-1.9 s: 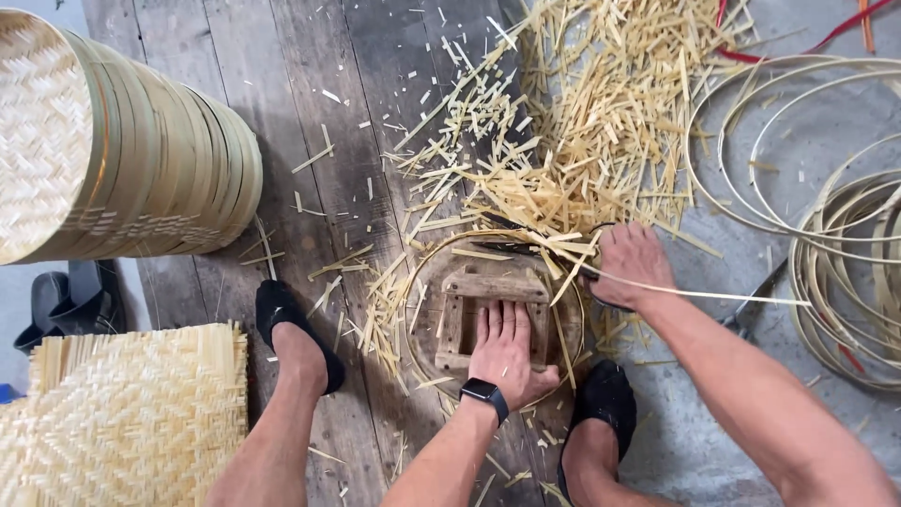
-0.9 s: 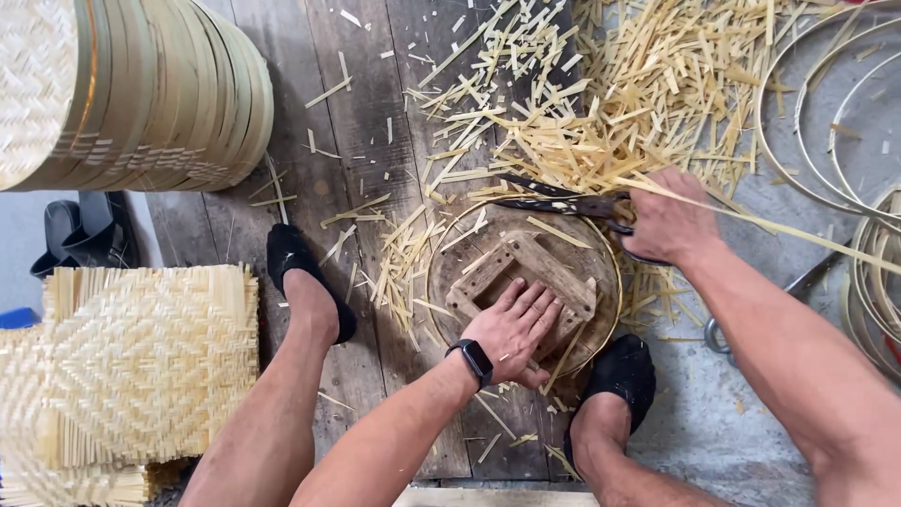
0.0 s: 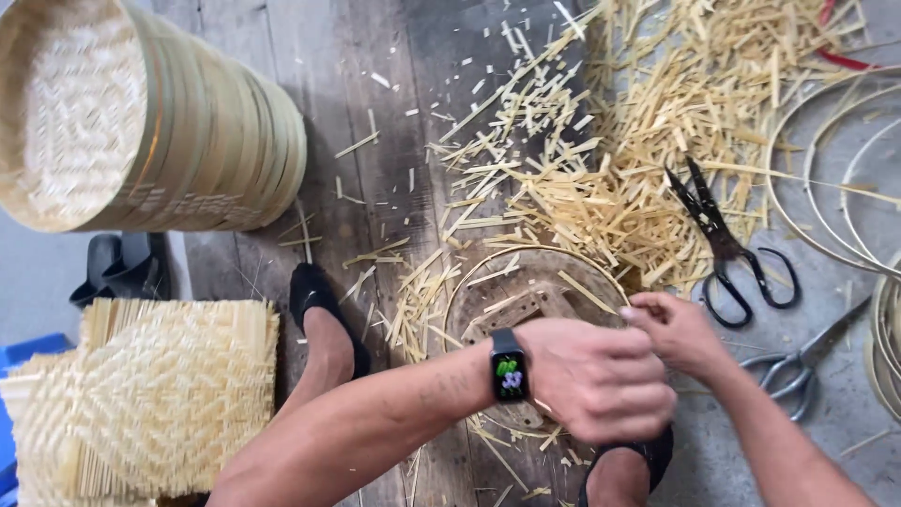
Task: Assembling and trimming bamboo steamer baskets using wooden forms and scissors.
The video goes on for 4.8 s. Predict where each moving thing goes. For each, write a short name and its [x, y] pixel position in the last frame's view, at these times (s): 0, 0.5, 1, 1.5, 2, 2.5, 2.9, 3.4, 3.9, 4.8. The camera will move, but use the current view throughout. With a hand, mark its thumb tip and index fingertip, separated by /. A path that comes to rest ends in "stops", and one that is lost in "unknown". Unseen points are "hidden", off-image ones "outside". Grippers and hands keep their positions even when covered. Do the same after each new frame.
round wooden form: [535, 303] [549, 337] [537, 337] [537, 333] [539, 310] [540, 302] [531, 311] [594, 347] [468, 335] [468, 335]
round woven bamboo tray: [535, 306] [549, 337] [537, 337] [537, 333] [539, 310] [540, 302] [529, 314] [467, 290] [464, 300] [473, 257]
left hand: [643, 410]/[652, 395] [580, 239]/[567, 239] [524, 244]/[514, 243] [479, 262]/[473, 260] [458, 327]/[457, 331] [520, 380]/[508, 378] [490, 354]/[466, 349] [449, 322]/[421, 268] [363, 241]/[381, 249] [504, 345]/[519, 312]
right hand: [633, 307]/[639, 299] [624, 306]/[626, 304] [624, 326]/[631, 315] [631, 343]/[629, 336] [634, 332]/[635, 321] [628, 342]/[634, 342] [534, 329]/[550, 286] [622, 346]/[627, 309] [614, 343]/[567, 335] [649, 366]/[658, 351]

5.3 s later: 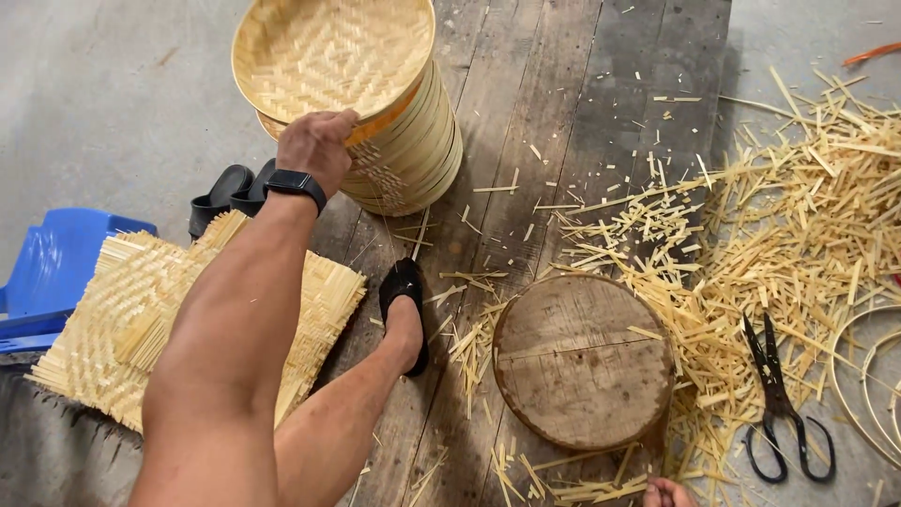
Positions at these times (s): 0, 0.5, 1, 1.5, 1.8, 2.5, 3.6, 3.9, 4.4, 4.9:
round woven bamboo tray: [334, 49] [322, 78] [341, 89] stops
square woven bamboo mat: [289, 310] [289, 310] [254, 309] [223, 298] [203, 307] [269, 341] [604, 352] [595, 345] [647, 335] [595, 336]
left hand: [333, 135]/[355, 118] [328, 157]/[344, 140] [334, 386]/[274, 334] [264, 356]/[268, 351] [202, 361]/[204, 360] [309, 399]/[298, 404] [543, 422]/[549, 362] [511, 327]/[497, 326] [567, 354]/[568, 366] [511, 318]/[493, 305]
right hand: [651, 477]/[658, 478] [657, 476]/[664, 478] [681, 462]/[688, 466] [673, 467]/[680, 467] [659, 464]/[667, 461] [684, 436]/[693, 438] [690, 395]/[696, 387] [681, 389]/[697, 379] [596, 381]/[610, 338] [591, 379]/[602, 338]

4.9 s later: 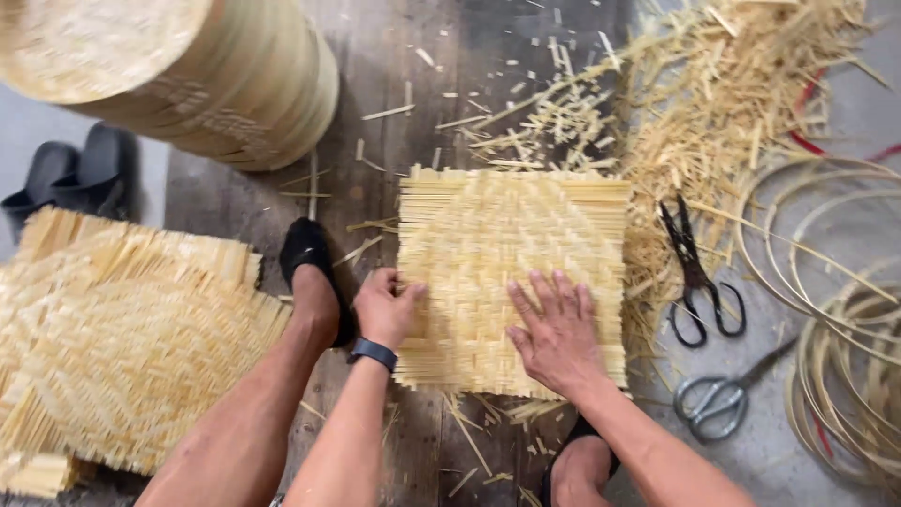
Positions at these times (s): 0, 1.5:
square woven bamboo mat: [510, 282] [504, 450]
left hand: [421, 284]/[399, 275] [663, 490]/[712, 489]
right hand: [513, 329]/[515, 284] outside

